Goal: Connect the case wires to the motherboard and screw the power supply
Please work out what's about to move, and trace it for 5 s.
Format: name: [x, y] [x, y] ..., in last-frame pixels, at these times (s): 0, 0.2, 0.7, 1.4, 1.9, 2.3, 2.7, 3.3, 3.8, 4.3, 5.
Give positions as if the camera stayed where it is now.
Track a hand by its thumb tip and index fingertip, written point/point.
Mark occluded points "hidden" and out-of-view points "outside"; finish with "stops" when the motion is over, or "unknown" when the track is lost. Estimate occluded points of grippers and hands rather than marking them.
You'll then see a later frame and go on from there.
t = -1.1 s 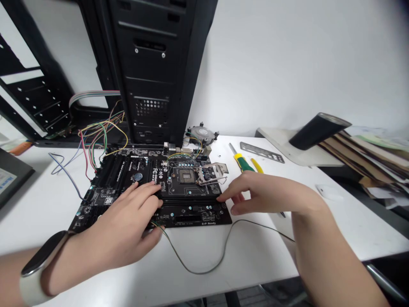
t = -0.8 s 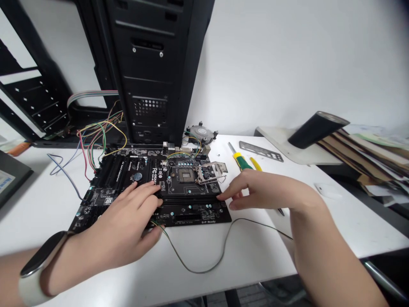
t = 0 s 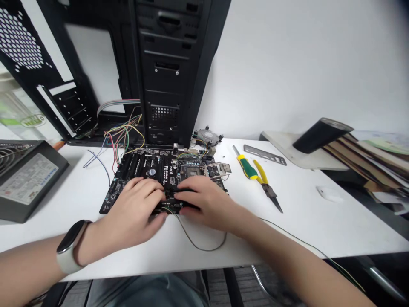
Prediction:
long thin yellow-black wire: [265, 221] [241, 214] [216, 249] [217, 251] [289, 192] [287, 193] [295, 197] [288, 199] stops
left hand: [162, 208]/[163, 202] [161, 209]/[161, 207] [158, 207]/[161, 209] [159, 207]/[166, 201] [159, 206]/[167, 199] [160, 206]/[167, 199] [160, 206]/[167, 199] [155, 187]/[161, 171] [152, 201]/[164, 193] [148, 207]/[159, 220] [150, 199]/[154, 212]
right hand: [179, 206]/[175, 199] [162, 211]/[170, 206] [158, 203]/[169, 216] [162, 196]/[168, 211] [279, 129]/[273, 141] [257, 140]/[258, 143] [274, 140]/[268, 134] [195, 179]/[155, 181] [192, 189]/[157, 177] [183, 205]/[146, 191] [179, 201]/[145, 187]

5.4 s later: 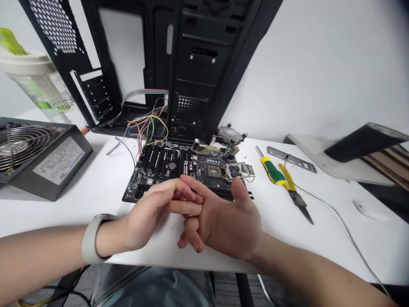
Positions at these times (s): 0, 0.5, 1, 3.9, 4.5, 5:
left hand: [181, 187]/[192, 201] [178, 182]/[195, 202] [184, 180]/[197, 188] unknown
right hand: [230, 170]/[175, 176] [228, 171]/[183, 181] [226, 167]/[195, 177] [226, 253]/[212, 266] [193, 207]/[184, 184] [187, 213]/[176, 189]

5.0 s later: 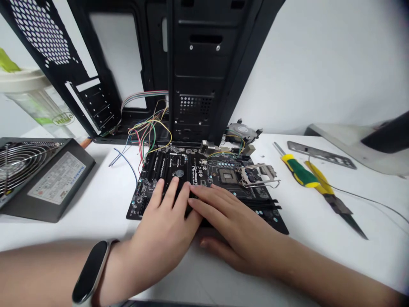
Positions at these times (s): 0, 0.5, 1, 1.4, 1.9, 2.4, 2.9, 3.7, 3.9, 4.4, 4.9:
CPU cooler fan cable: [227, 153] [227, 153] [227, 153] [227, 153] [227, 153] [227, 153] [227, 153] [223, 145] stops
left hand: [193, 221]/[196, 202] [183, 216]/[188, 204] [180, 218]/[187, 204] [186, 220]/[192, 202] [184, 222]/[186, 202] [184, 222]/[186, 201] [193, 218]/[191, 194] [201, 222]/[204, 189] stops
right hand: [199, 234]/[185, 203] [199, 233]/[186, 206] [198, 232]/[185, 206] [197, 234]/[196, 189] [200, 222]/[196, 185] [199, 223]/[191, 190] [211, 199]/[206, 171] [203, 160]/[202, 163] [202, 158]/[201, 161] stops

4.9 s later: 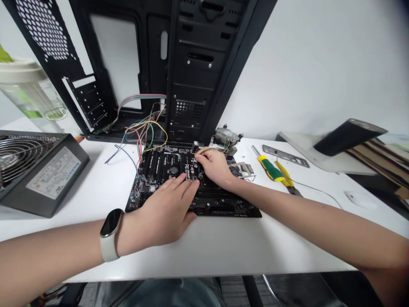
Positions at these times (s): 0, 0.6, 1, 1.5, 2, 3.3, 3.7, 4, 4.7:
CPU cooler fan cable: [212, 148] [216, 144] [248, 118] [249, 147] stops
left hand: [192, 212]/[196, 184] [192, 212]/[196, 184] [192, 212]/[197, 184] [190, 211]/[197, 183] [170, 178]/[171, 157] [167, 166]/[165, 173] [169, 169]/[166, 174] stops
right hand: [196, 155]/[193, 160] [198, 146]/[199, 156] [266, 122]/[263, 125] [254, 137]/[257, 122] [181, 181]/[174, 169] stops

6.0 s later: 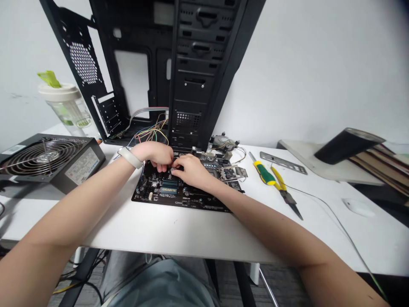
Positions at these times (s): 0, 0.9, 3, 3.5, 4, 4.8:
silver coin cell battery: [173, 167] [249, 176] hidden hidden hidden [245, 179]
blue and white case wire: [129, 149] [129, 149] [136, 151] [138, 151] [138, 149] [128, 148]
left hand: [168, 167]/[169, 172] [203, 229]/[213, 215] [143, 178]/[143, 182] [142, 177]/[141, 182] [142, 174]/[138, 178] [129, 172]/[136, 174]
right hand: [172, 171]/[171, 170] [249, 176]/[250, 176] [155, 226]/[156, 204] stops

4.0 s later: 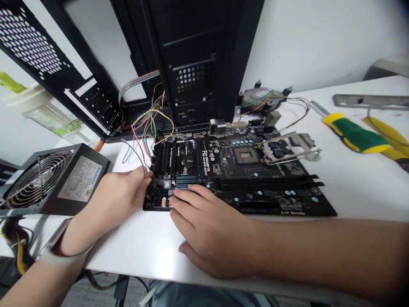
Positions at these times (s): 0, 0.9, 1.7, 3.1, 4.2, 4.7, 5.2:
blue and white case wire: [130, 148] [117, 149] [133, 148] stops
red and white case wire: [136, 138] [136, 138] [137, 137] [138, 136] [137, 140] [132, 143] [133, 130]
left hand: [146, 178]/[146, 181] [130, 178]/[142, 176] [148, 170]/[147, 170] [146, 166]/[148, 169] [146, 164]/[146, 169] [135, 167]/[143, 174] [150, 161]/[150, 160]
right hand: [174, 246]/[171, 214] [174, 249]/[170, 213] [181, 302]/[192, 289] [177, 259]/[168, 208] stops

